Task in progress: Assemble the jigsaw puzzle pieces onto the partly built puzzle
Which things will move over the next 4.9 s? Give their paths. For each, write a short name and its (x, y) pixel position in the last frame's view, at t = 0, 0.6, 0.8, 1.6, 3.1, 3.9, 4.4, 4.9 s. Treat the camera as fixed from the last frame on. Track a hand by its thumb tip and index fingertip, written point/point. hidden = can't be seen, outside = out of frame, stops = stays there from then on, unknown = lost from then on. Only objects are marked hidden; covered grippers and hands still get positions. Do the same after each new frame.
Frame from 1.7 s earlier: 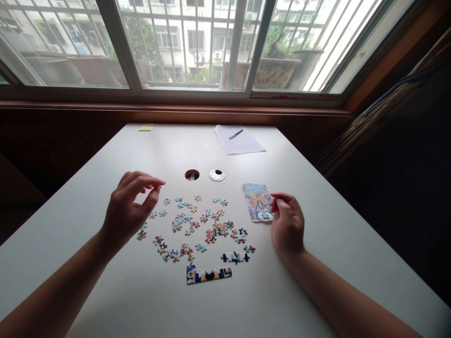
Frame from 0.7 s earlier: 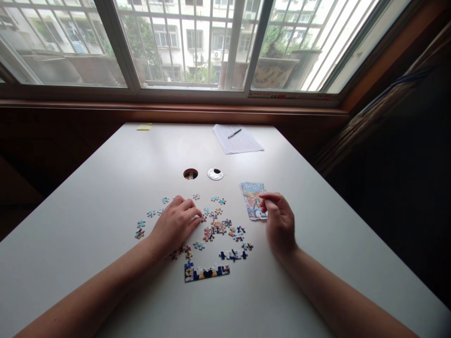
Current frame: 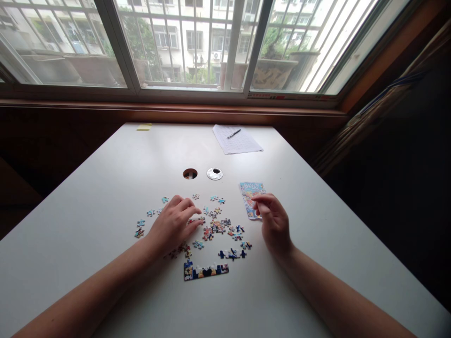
small multicolored puzzle piece: (202, 218) (201, 218) (201, 218) (202, 217) (215, 232) stops
left hand: (200, 221)/(202, 215) (200, 222)/(203, 215) (202, 222)/(202, 217) (201, 220)/(201, 217) (212, 232)/(212, 226) (202, 230)/(211, 229) (199, 235)/(214, 232) (201, 236)/(215, 232)
right hand: (261, 203)/(253, 202) (258, 204)/(250, 203) (258, 204)/(250, 203) (257, 205)/(249, 203) (223, 241)/(218, 236) (223, 236)/(222, 237) (219, 238)/(221, 237) (219, 238)/(220, 238)

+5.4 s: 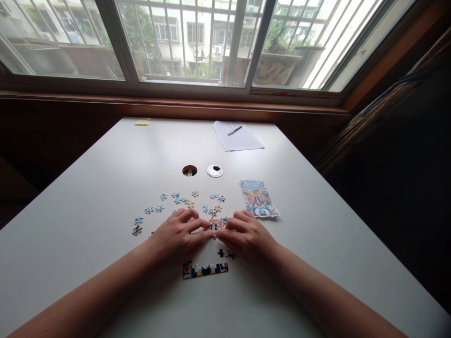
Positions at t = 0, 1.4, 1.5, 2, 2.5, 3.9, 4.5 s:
left hand: (203, 239)/(218, 233) (201, 234)/(205, 225) (202, 236)/(206, 227) (202, 236)/(205, 227) (202, 234)/(205, 226) (202, 242)/(214, 236) (201, 240)/(214, 235)
right hand: (220, 237)/(215, 235) (230, 229)/(223, 218) (230, 229)/(224, 219) (228, 231)/(224, 220) (227, 229)/(223, 221) (226, 240)/(217, 236) (227, 237)/(217, 232)

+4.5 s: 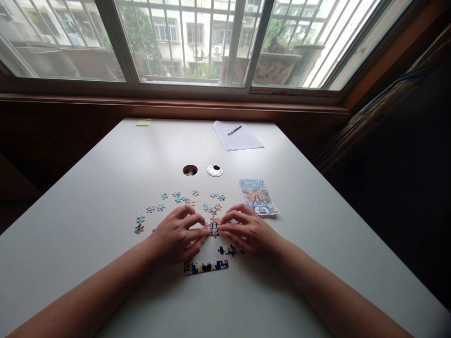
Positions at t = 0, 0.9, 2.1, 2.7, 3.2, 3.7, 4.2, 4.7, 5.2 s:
blue and white puzzle piece: (223, 251) (223, 251) (220, 243) stops
short navy and white puzzle strip: (235, 251) (235, 251) (233, 243) stops
left hand: (202, 238)/(215, 233) (189, 220)/(197, 221) (190, 240)/(201, 241) (197, 252)/(215, 248) (202, 247)/(214, 243) stops
right hand: (228, 235)/(217, 230) (243, 210)/(235, 214) (225, 248)/(221, 243) (230, 248)/(229, 240) (228, 248)/(226, 241) (228, 246)/(226, 242) (230, 246)/(227, 242) (227, 248)/(227, 242) (227, 248)/(226, 242)

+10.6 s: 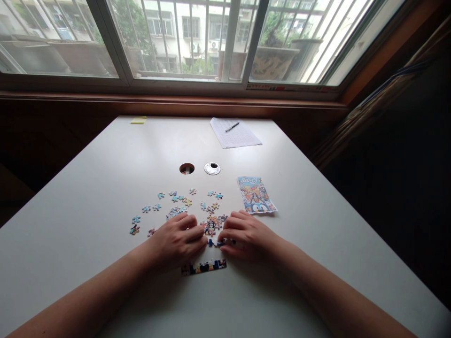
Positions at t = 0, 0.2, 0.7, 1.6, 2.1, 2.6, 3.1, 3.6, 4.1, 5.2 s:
blue and white puzzle piece: (212, 243) (212, 243) (212, 243) (212, 242) (212, 241) (212, 240) (213, 235) (216, 230) stops
left hand: (204, 241)/(204, 241) (204, 241)/(204, 241) (205, 242)/(204, 241) (205, 240)/(207, 238) (205, 240)/(205, 239) (205, 242)/(207, 241) (206, 238)/(207, 237) (208, 240)/(217, 231) stops
right hand: (223, 248)/(221, 241) (222, 247)/(221, 241) (221, 247)/(220, 240) (220, 247)/(219, 241) (222, 247)/(220, 241) (219, 252)/(219, 239) (221, 238)/(221, 238) (225, 233)/(224, 233) (226, 232)/(225, 233) (223, 232)/(222, 229)

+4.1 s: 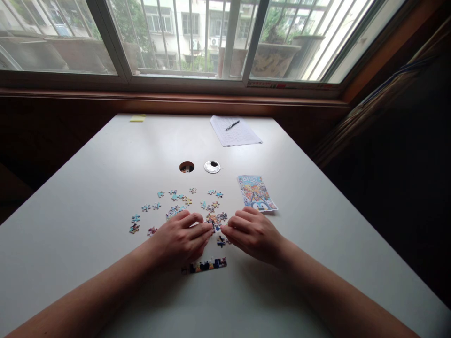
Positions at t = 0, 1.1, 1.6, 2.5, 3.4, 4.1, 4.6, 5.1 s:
left hand: (207, 238)/(218, 231) (205, 241)/(217, 233) (205, 240)/(217, 232) (206, 240)/(217, 231) (174, 202)/(180, 206) (196, 235)/(210, 231) (200, 239)/(213, 232) (200, 241)/(212, 232)

